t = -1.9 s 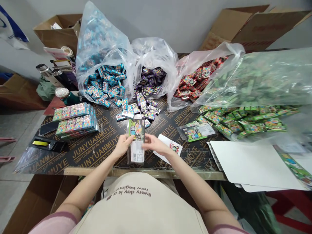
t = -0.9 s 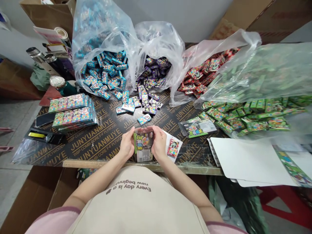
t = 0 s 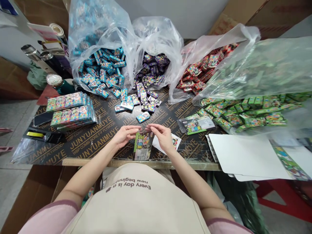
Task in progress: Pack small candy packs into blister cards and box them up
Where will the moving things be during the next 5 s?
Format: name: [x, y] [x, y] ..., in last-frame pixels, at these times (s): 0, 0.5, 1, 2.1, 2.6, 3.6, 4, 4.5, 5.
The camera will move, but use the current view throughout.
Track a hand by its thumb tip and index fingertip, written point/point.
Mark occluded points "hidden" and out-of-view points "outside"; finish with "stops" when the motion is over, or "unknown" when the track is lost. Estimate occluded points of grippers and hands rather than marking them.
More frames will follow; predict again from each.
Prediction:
green and black blister card: [142, 145] [141, 145] [140, 146] [119, 135] [121, 135] [123, 139] [123, 140] [124, 136] [118, 137]
blue candy pack: [143, 117] [143, 117] [143, 117] [145, 130] [142, 136] [144, 139] [142, 139] [137, 133] hidden
left hand: [138, 130]/[140, 127] [139, 132]/[138, 130] [139, 134]/[140, 135] [130, 143]/[135, 124] [132, 144]/[132, 120] [132, 146]/[135, 125] [132, 149]/[133, 127] [132, 145]/[128, 122] [129, 143]/[134, 135]
right hand: [150, 128]/[148, 126] [148, 132]/[146, 130] [148, 134]/[146, 132] [144, 136]/[145, 123] [144, 143]/[140, 128] [147, 146]/[138, 132] [144, 147]/[137, 133] [139, 142]/[138, 127] [145, 118]/[146, 109]

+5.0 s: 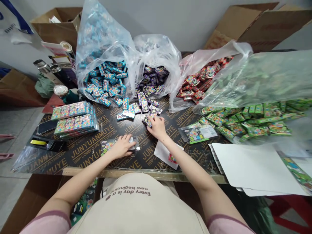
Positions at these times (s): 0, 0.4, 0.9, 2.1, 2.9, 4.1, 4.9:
green and black blister card: [119, 146] [119, 146] [123, 142] [123, 145] [120, 143] [129, 142] [120, 144]
purple candy pack: [147, 121] [145, 131] [141, 139] hidden hidden hidden hidden
red candy pack: hidden hidden hidden [187, 107] [142, 135] [143, 141] hidden
left hand: [131, 152]/[136, 144] [130, 152]/[137, 136] [133, 148]/[135, 127] [132, 148]/[139, 142] [146, 134]/[146, 137] [133, 149]/[132, 127] [130, 148]/[137, 140]
right hand: [147, 127]/[147, 117] [149, 138]/[143, 123] [139, 150]/[136, 131] [183, 110]/[183, 106] [145, 141]/[145, 121] [142, 151]/[141, 130] [210, 119]/[216, 114]

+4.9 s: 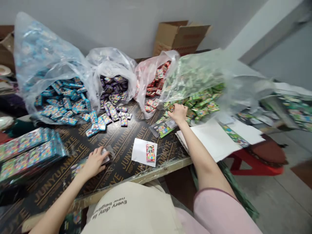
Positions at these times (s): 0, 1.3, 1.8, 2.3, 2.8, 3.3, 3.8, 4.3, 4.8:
green and black blister card: [92, 162] [94, 160] [109, 159] [108, 168] [109, 167] [113, 166] stops
green candy pack: [170, 107] [109, 150] [110, 141] hidden hidden hidden hidden hidden hidden
left hand: [105, 162]/[111, 151] [106, 164]/[102, 141] [106, 146]/[107, 141] [104, 148]/[103, 147] [107, 150]/[106, 147] [109, 152]/[110, 152] [109, 152]/[113, 151] stops
right hand: [168, 113]/[171, 107] [113, 159]/[104, 142] [113, 137]/[114, 135] [116, 145]/[115, 142] [113, 145]/[115, 145] [115, 151]/[113, 151] [148, 140]/[149, 141] [146, 144]/[147, 143] [145, 145]/[145, 145]

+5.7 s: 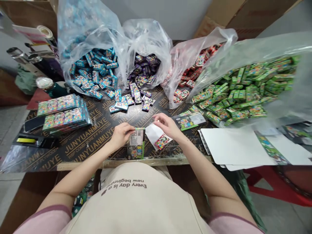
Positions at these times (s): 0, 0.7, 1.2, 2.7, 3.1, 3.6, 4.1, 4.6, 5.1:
green and black blister card: [136, 144] [135, 145] [125, 139] [133, 144] [132, 144] [132, 142] [60, 119] stops
green and black blister card: [190, 120] [190, 120] [190, 120] [190, 120] [190, 120] [190, 120] [190, 120] [190, 120] [198, 116]
white sheet with red candy pack on it: [158, 136] [158, 136] [158, 136] [158, 136] [158, 136] [158, 136] [158, 136] [159, 133] [175, 137]
left hand: [135, 130]/[135, 132] [135, 131]/[136, 129] [127, 150]/[135, 140] [133, 131]/[134, 130] [132, 133]/[131, 131] [136, 136]/[132, 127] [70, 122]/[72, 111] [121, 130]/[120, 117] [163, 147]/[166, 133]
right hand: [154, 123]/[156, 125] [136, 127]/[136, 125] [172, 136]/[172, 138] [137, 123]/[142, 119] [131, 130]/[129, 121] [131, 128]/[132, 124] [139, 122]/[138, 122] [160, 133]/[166, 124] [193, 125]/[189, 118]

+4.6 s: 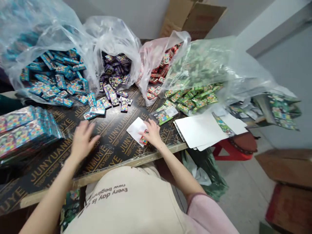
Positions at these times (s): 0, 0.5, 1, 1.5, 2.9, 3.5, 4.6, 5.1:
green and black blister card: [164, 115] [171, 110] [122, 136] [109, 148] [110, 133] [114, 138] [111, 134] [111, 135]
white sheet with red candy pack on it: [139, 131] [155, 132] stops
left hand: [99, 137]/[95, 124] [146, 145]/[147, 130] [128, 134]/[129, 123] [111, 142]/[120, 138] [103, 132]/[111, 134] [112, 139]/[123, 136] [111, 133]/[113, 136] [111, 131]/[110, 137]
right hand: [141, 131]/[145, 121] [167, 118]/[164, 113] [131, 127]/[127, 119] [110, 138]/[116, 132] [118, 123]/[122, 125] [116, 129]/[127, 117] [117, 119]/[117, 112] [117, 141]/[115, 134]

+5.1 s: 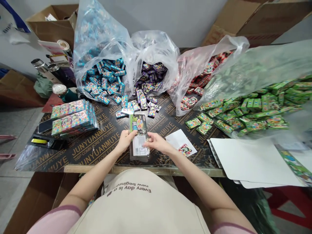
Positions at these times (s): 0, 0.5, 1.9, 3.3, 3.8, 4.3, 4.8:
green and black blister card: [139, 136] [142, 140] [140, 151] [125, 137] [122, 142] [119, 139] [119, 140]
blue candy pack: [128, 111] [128, 111] [128, 111] [128, 111] [127, 116] [139, 139] [140, 141]
left hand: [139, 132]/[136, 138] [140, 140]/[140, 135] [139, 142]/[141, 139] [107, 132]/[105, 131] [118, 128]/[118, 127] [138, 135]/[137, 128] [129, 149]/[132, 128]
right hand: [143, 143]/[141, 137] [145, 140]/[145, 135] [146, 138]/[145, 137] [138, 141]/[139, 130] [128, 121]/[127, 112] [142, 144]/[141, 127] [141, 149]/[141, 135]

